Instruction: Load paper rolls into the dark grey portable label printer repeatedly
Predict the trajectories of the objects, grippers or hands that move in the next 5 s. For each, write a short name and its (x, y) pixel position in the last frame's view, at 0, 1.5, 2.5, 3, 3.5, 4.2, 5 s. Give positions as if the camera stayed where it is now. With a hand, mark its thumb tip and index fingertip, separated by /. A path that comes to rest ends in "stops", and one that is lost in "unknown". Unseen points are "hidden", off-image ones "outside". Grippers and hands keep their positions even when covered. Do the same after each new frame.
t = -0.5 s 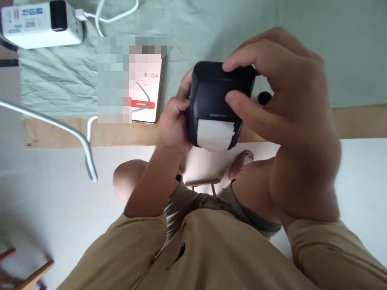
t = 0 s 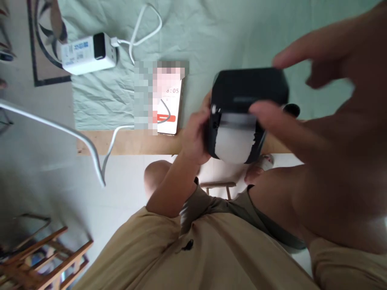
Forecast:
dark grey portable label printer: (241, 119) (239, 124) (234, 121) (230, 122) (235, 127) (236, 127) (241, 125)
white paper roll with narrow core: hidden outside (338, 97) stops
white paper roll with wide black core: (291, 112) (291, 112) (275, 112) (298, 97) (256, 110) (241, 125) (240, 149)
right hand: (258, 99)/(260, 73) (346, 109)/outside (268, 120)/(267, 102) (284, 110)/(305, 73) (253, 127)/(258, 102) (251, 132)/(248, 135) (263, 126)/(270, 87)

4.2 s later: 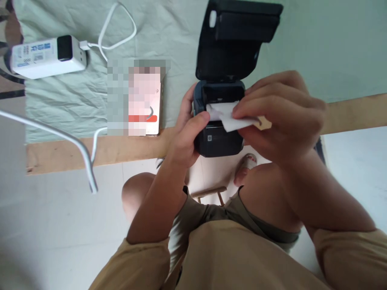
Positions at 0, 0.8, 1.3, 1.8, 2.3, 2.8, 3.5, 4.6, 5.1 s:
dark grey portable label printer: (220, 115) (225, 113) (226, 116) (223, 116) (228, 113) (225, 116) (218, 113) (220, 112) (223, 113)
white paper roll with narrow core: (300, 84) (300, 84) (300, 84) (300, 84) (300, 84) (300, 84) (300, 84) (288, 89) (324, 60)
white paper roll with wide black core: (225, 114) (230, 139) (229, 144) (224, 141) (226, 114) (225, 111) hidden (253, 95) (253, 95)
left hand: (208, 106)/(206, 88) (227, 123)/(210, 87) (230, 112)/(218, 95) (192, 107)/(204, 111) (195, 100)/(211, 104) (210, 107)/(216, 98) (199, 101)/(209, 97) (199, 98)/(210, 98) (208, 102)/(213, 96)
right hand: (235, 119)/(232, 121) (244, 110)/(245, 76) (238, 126)/(240, 81) (245, 126)/(245, 71) (262, 85)/(282, 56) (233, 114)/(232, 107) unknown

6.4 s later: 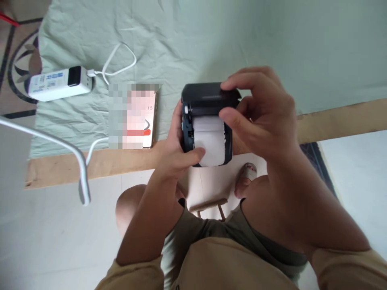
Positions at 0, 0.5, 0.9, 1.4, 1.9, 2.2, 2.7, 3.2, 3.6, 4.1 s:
dark grey portable label printer: (208, 122) (206, 129) (207, 135) (202, 129) (201, 125) (210, 127) stops
white paper roll with narrow core: (209, 131) (209, 157) (208, 165) (203, 154) (200, 149) (212, 129) (216, 131) (303, 91) (284, 94) (288, 94)
white paper roll with wide black core: (235, 110) (235, 110) (235, 110) (235, 110) (235, 110) (235, 110) (235, 110) (235, 110) (235, 110) (246, 106)
left hand: (211, 145)/(189, 100) (193, 142)/(186, 102) (198, 138)/(193, 108) (175, 122)/(189, 119) (177, 121)/(187, 115) (195, 124)/(198, 103) (194, 121)/(196, 106) (190, 117)/(198, 108) (194, 116)/(205, 105) (195, 120)/(204, 110)
right hand: (222, 111)/(221, 89) (214, 138)/(219, 96) (211, 147)/(214, 99) (213, 134)/(217, 92) (211, 128)/(222, 82) (240, 90)/(248, 95) (223, 136)/(218, 114) (283, 99)/(293, 84) (282, 104)/(306, 70) (240, 99)/(249, 91)

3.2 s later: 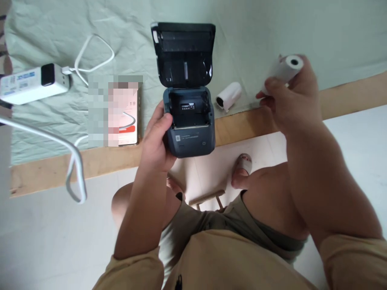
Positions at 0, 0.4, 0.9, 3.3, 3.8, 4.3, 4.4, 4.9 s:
white paper roll with narrow core: (283, 75) (266, 80) (272, 79) stops
white paper roll with wide black core: (229, 96) (229, 96) (227, 95) (192, 151) (191, 147) (186, 146) (185, 148) (190, 114)
left hand: (167, 109)/(176, 99) (170, 107)/(180, 94) (172, 111)/(180, 100) (187, 126)/(178, 99) (153, 109)/(177, 115) (136, 106)/(174, 121) (141, 105)/(181, 115) (157, 107)/(182, 112)
right hand: (265, 85)/(274, 68) (265, 91)/(286, 54) (222, 89)/(232, 80) (196, 129)/(196, 94) (206, 119)/(203, 83) unknown

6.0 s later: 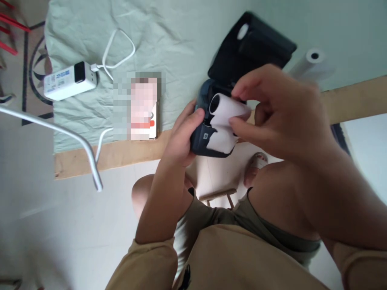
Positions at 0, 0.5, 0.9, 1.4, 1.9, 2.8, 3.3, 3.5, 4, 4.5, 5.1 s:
dark grey portable label printer: (219, 115) (208, 108) (209, 109) (210, 109) (213, 108) (207, 110) (215, 110) (208, 112) (215, 112) (222, 115) (217, 116)
white paper roll with narrow core: (307, 64) (307, 64) (307, 64) (318, 56) (254, 84) (208, 113) (214, 120) (208, 144) (217, 143) (221, 147) (221, 148)
white paper roll with wide black core: (229, 110) (267, 83) (261, 85) stops
white charging cable: (107, 72) (107, 72) (107, 72) (107, 72) (107, 72) (107, 72) (107, 72) (107, 72) (107, 72) (101, 90) (102, 85)
left hand: (199, 104)/(211, 107) (180, 96)/(201, 99) (180, 98)/(202, 98) (181, 98)/(202, 98) (185, 92)/(206, 99) (196, 106)/(200, 101) (208, 129)/(202, 106) (183, 124)/(192, 94) (206, 123)/(200, 94) (115, 108)/(105, 99) (177, 108)/(190, 108)
right hand: (237, 120)/(237, 96) (246, 99)/(252, 79) (288, 71)/(310, 38) (311, 58)/(332, 24) (241, 102)/(256, 48) (212, 131)/(212, 137) (245, 93)/(243, 48) (219, 126)/(226, 73) (220, 130)/(230, 74) (224, 137)/(238, 76) (221, 135)/(230, 75)

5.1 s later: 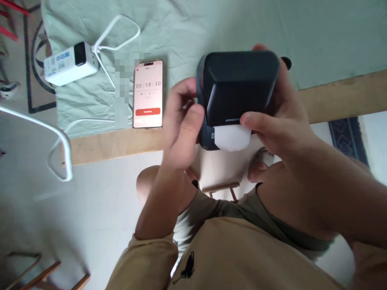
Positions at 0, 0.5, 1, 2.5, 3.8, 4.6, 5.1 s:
dark grey portable label printer: (235, 98) (223, 99) (227, 99) (216, 97) (228, 101) stops
white paper roll with narrow core: (232, 138) (217, 132) (227, 97) (322, 48) stops
white paper roll with wide black core: (285, 64) (285, 64) (285, 64) (285, 64) (234, 88) (232, 128) (230, 135)
left hand: (191, 84)/(203, 88) (187, 97)/(200, 102) (201, 88)/(215, 94) (181, 90)/(202, 86) (208, 92)/(215, 89) (219, 112)/(207, 77) (219, 98)/(214, 80)
right hand: (238, 122)/(252, 49) (231, 107)/(230, 45) unknown

